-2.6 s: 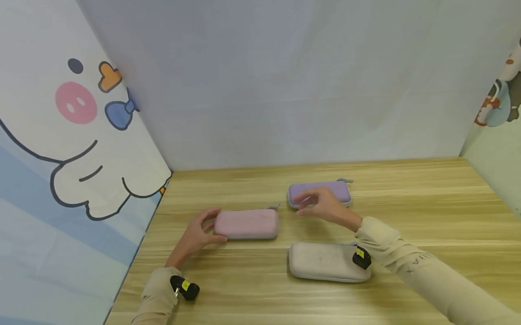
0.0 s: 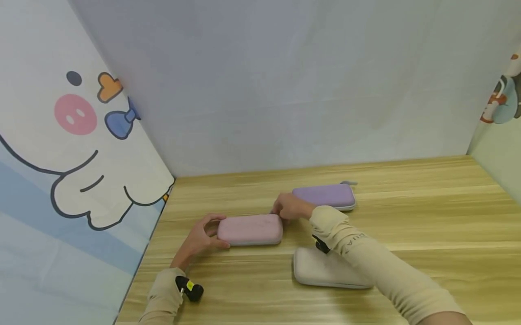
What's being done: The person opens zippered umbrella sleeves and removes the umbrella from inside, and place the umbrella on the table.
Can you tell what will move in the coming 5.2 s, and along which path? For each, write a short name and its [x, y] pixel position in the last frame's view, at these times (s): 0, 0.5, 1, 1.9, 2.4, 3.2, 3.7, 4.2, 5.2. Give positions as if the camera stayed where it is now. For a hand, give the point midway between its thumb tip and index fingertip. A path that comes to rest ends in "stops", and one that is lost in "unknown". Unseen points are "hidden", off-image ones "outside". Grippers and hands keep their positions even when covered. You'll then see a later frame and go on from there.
right hand: [277, 213] [278, 213] [278, 211] [284, 212] [284, 215] [285, 219] [284, 220] [286, 220] [285, 225]

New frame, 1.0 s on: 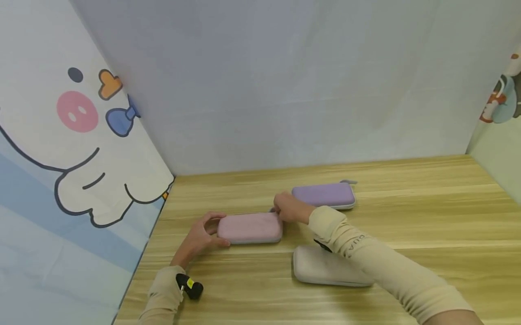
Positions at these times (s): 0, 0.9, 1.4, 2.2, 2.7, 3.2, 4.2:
right hand: [278, 209] [284, 210] [284, 214] [285, 218] [284, 218] [286, 218] [286, 223]

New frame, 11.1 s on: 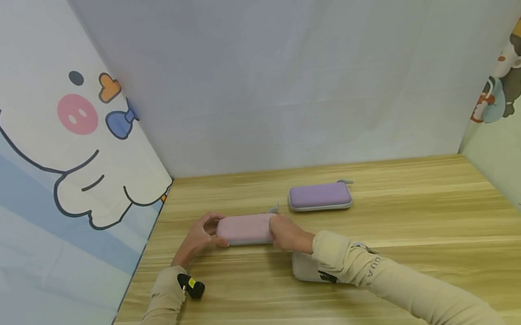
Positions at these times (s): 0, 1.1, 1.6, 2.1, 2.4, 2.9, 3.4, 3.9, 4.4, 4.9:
right hand: [275, 236] [272, 236] [268, 235] [265, 239] [265, 238] [263, 239] [262, 238] [259, 237] stops

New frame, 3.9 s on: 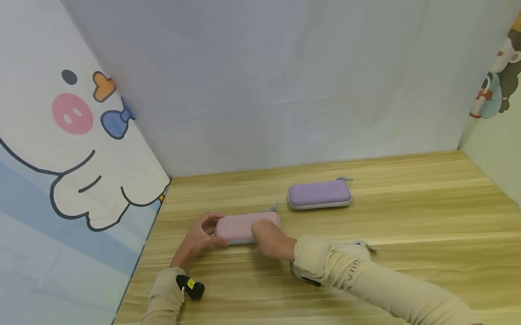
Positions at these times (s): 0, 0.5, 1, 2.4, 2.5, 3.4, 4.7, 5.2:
right hand: [260, 236] [258, 236] [257, 238] [250, 240] [250, 240] [245, 241] [241, 241] [239, 242]

